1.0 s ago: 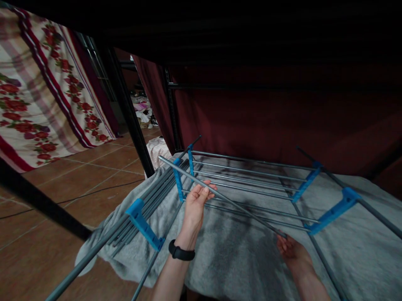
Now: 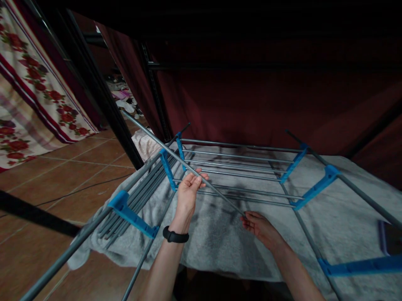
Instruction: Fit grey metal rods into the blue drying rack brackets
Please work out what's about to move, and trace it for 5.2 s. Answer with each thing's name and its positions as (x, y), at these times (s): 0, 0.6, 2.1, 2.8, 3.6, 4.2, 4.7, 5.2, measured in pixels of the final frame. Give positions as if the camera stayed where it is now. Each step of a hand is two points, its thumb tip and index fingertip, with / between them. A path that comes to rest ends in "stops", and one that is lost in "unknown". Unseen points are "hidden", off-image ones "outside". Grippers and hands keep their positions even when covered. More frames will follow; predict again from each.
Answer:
grey metal rod: (191, 170) (192, 166) (199, 160) (236, 154) (235, 191) (223, 196) (230, 200) (236, 201)
left hand: (202, 177)/(201, 170) (210, 181)/(207, 174) (214, 185)/(208, 172) (212, 188)/(214, 177) (203, 196)/(213, 190) (210, 198)/(212, 193) (212, 202)/(214, 199) (210, 204)/(214, 202)
right hand: (246, 215)/(245, 215) (235, 217)/(237, 222) (224, 226)/(224, 231) (243, 209)/(240, 207) (268, 200)/(266, 194) (286, 196)/(285, 194) (297, 196)/(296, 195) (301, 198)/(299, 197)

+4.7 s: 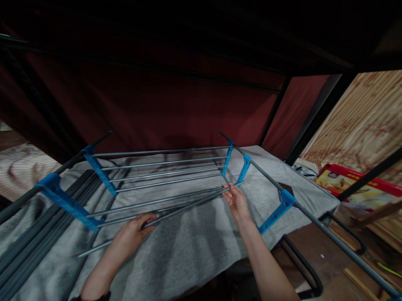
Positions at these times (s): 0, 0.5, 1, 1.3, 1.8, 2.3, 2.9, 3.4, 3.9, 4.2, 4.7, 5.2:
grey metal rod: (175, 213) (183, 212) (182, 211) (183, 211) (180, 214) (179, 215) (183, 215) (188, 216) (193, 217) stops
left hand: (153, 226)/(157, 220) (152, 229)/(158, 223) (156, 225)/(160, 223) (156, 226)/(159, 222) (154, 229)/(153, 227) (159, 226)/(161, 224) (164, 225)/(168, 222) (166, 231)/(170, 225) (163, 234)/(165, 232) (160, 231)/(166, 228) (158, 232)/(166, 228) (168, 233)/(167, 231)
right hand: (231, 187)/(231, 186) (234, 187)/(233, 187) (238, 187)/(236, 186) (243, 185)/(238, 185) (245, 187)/(240, 184) (244, 188)/(241, 185) (247, 191)/(244, 187) (249, 194)/(244, 188) (252, 195)/(249, 190) (251, 196)/(249, 191) (251, 197)/(251, 191) (252, 194)/(252, 190)

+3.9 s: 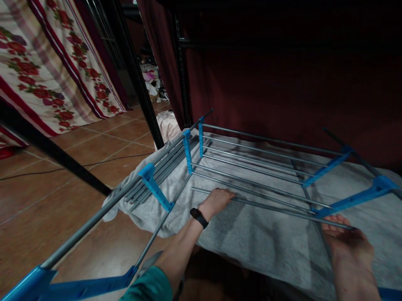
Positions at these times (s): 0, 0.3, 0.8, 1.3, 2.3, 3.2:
grey metal rod: (256, 204) (255, 203) (256, 203) (257, 205) (254, 202) (258, 186)
left hand: (231, 201)/(232, 201) (229, 197)/(233, 198) (227, 197)/(232, 198) (234, 203)/(233, 201) (236, 202)/(237, 200) (243, 190)/(240, 187)
right hand: (354, 231)/(352, 222) (351, 231)/(352, 223) (349, 232)/(356, 225) (353, 230)/(358, 226) (348, 227)/(351, 222) (311, 193)/(305, 185)

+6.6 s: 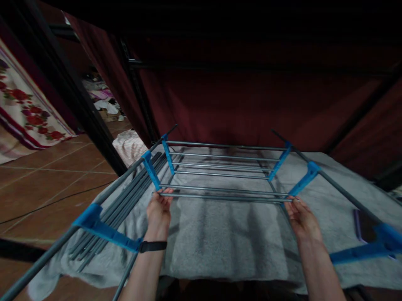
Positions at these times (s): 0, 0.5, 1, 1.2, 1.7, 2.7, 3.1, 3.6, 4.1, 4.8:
grey metal rod: (225, 198) (225, 196) (230, 196) (231, 198) (231, 202) (231, 207) (231, 204) (226, 198) (223, 198) (222, 200)
right hand: (293, 201)/(297, 199) (293, 193)/(296, 191) (299, 194)/(298, 192) (302, 199)/(302, 198) (307, 207)/(308, 204) (303, 208)/(304, 206) (298, 199)/(299, 199) (290, 191)/(291, 191) (292, 187)/(290, 189) (304, 189)/(292, 190)

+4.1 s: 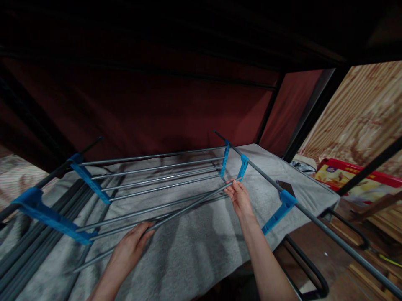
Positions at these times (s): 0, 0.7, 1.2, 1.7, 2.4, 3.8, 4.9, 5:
grey metal rod: (175, 215) (173, 218) (184, 218) (183, 223) (186, 222) (167, 211) (131, 217) (127, 217)
left hand: (154, 232)/(154, 228) (159, 229)/(150, 238) (164, 233)/(160, 234) (177, 234)/(171, 233) (164, 235)/(169, 233) (54, 231)/(3, 230) (49, 226)/(48, 217) (60, 223)/(60, 215)
right hand: (233, 181)/(233, 183) (242, 180)/(235, 183) (247, 187)/(241, 187) (247, 192)/(242, 190) (248, 194)/(244, 190) (240, 203)/(238, 198) (221, 212)/(221, 212) (217, 213)/(218, 212)

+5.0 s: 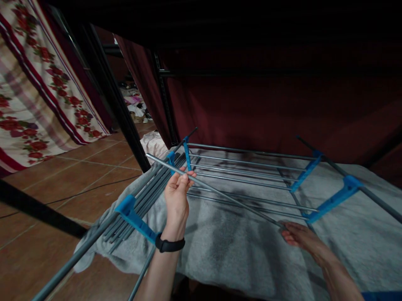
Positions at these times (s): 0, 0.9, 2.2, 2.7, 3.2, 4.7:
grey metal rod: (209, 187) (202, 176) (239, 196) (245, 207) (243, 212) (233, 206)
left hand: (188, 174)/(186, 170) (211, 183)/(208, 176) (215, 206)/(214, 205) (210, 205)/(213, 205) (212, 214)/(213, 209) (211, 205)/(219, 202)
right hand: (283, 226)/(283, 225) (250, 240)/(249, 238) (276, 211)/(273, 203) (298, 210)/(300, 212) (305, 211)/(308, 209) (319, 217)/(323, 219)

